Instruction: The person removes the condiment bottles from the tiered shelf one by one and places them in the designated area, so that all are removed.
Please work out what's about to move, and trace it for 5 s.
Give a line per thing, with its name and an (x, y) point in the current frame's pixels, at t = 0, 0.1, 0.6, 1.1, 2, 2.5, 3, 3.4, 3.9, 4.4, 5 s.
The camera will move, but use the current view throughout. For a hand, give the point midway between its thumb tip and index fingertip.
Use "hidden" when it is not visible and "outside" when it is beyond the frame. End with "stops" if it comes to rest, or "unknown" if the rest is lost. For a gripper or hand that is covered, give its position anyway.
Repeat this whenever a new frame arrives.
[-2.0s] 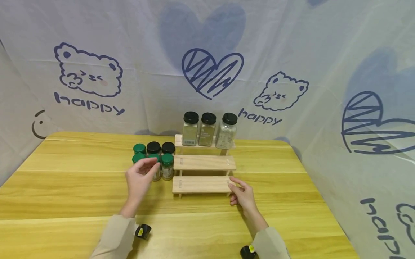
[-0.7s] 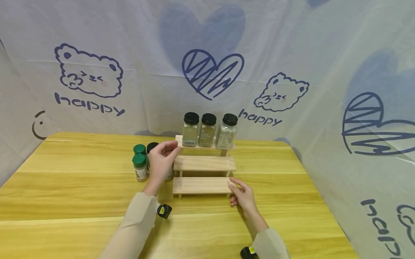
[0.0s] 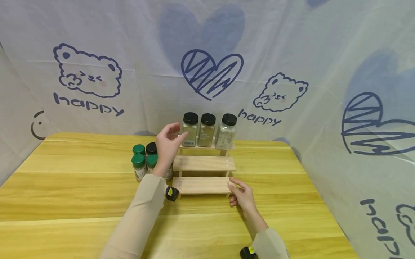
black-lidded glass jar of pale powder: (189, 130) (189, 130) (189, 130) (189, 130) (189, 131) (189, 133) (190, 138) (188, 144) (185, 150) (181, 157) (176, 164)
left hand: (184, 128) (184, 126) (189, 121) (190, 119) (190, 121) (190, 123) (190, 128) (188, 133) (185, 139) (180, 147) (175, 154)

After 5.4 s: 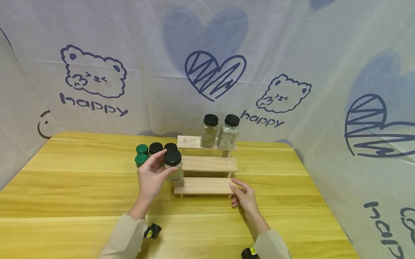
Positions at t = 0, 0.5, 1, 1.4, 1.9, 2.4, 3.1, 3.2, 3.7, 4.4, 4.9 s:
black-lidded glass jar of pale powder: (174, 167) (169, 170) (166, 173) (165, 177) stops
left hand: (173, 157) (169, 161) (166, 165) (165, 168) (166, 170) (167, 171) (168, 170) (168, 170) (167, 170) (166, 172) (162, 173)

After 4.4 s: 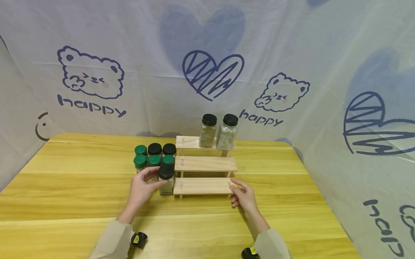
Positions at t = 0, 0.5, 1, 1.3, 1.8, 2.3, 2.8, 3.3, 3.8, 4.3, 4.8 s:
left hand: (164, 172) (161, 174) (162, 175) (168, 175) (178, 175) (187, 171) (192, 164) (198, 156) (199, 150) (204, 138) (204, 129)

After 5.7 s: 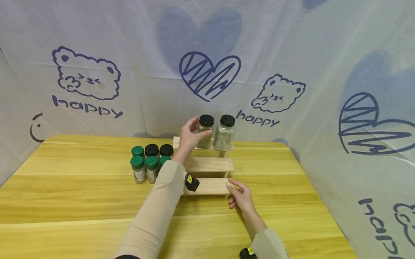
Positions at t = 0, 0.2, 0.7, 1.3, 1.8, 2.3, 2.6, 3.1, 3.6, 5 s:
black-lidded glass jar of brown spice: (205, 132) (205, 132) (206, 132) (205, 133) (203, 135) (203, 138) (204, 142) (201, 149) (197, 157) (186, 179)
left hand: (204, 124) (204, 124) (204, 124) (203, 125) (202, 128) (202, 131) (203, 135) (200, 142) (196, 149) (185, 170)

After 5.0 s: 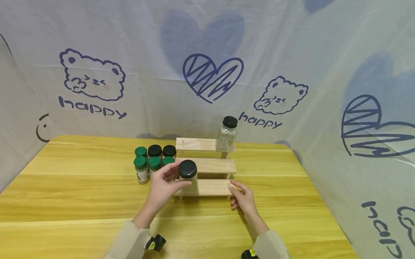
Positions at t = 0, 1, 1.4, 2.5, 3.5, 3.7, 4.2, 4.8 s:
black-lidded glass jar of brown spice: (189, 178) (174, 184) (164, 186) (145, 186) (150, 183) stops
left hand: (188, 170) (173, 178) (163, 180) (146, 180) (150, 176) stops

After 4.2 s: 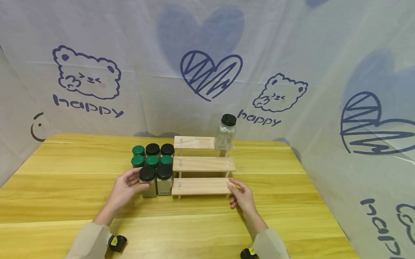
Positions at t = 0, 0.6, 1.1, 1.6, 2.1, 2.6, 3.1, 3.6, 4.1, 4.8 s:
left hand: (149, 174) (149, 174) (148, 172) (143, 175) (147, 177) (163, 180) (174, 178) (185, 174) (192, 170) (202, 156)

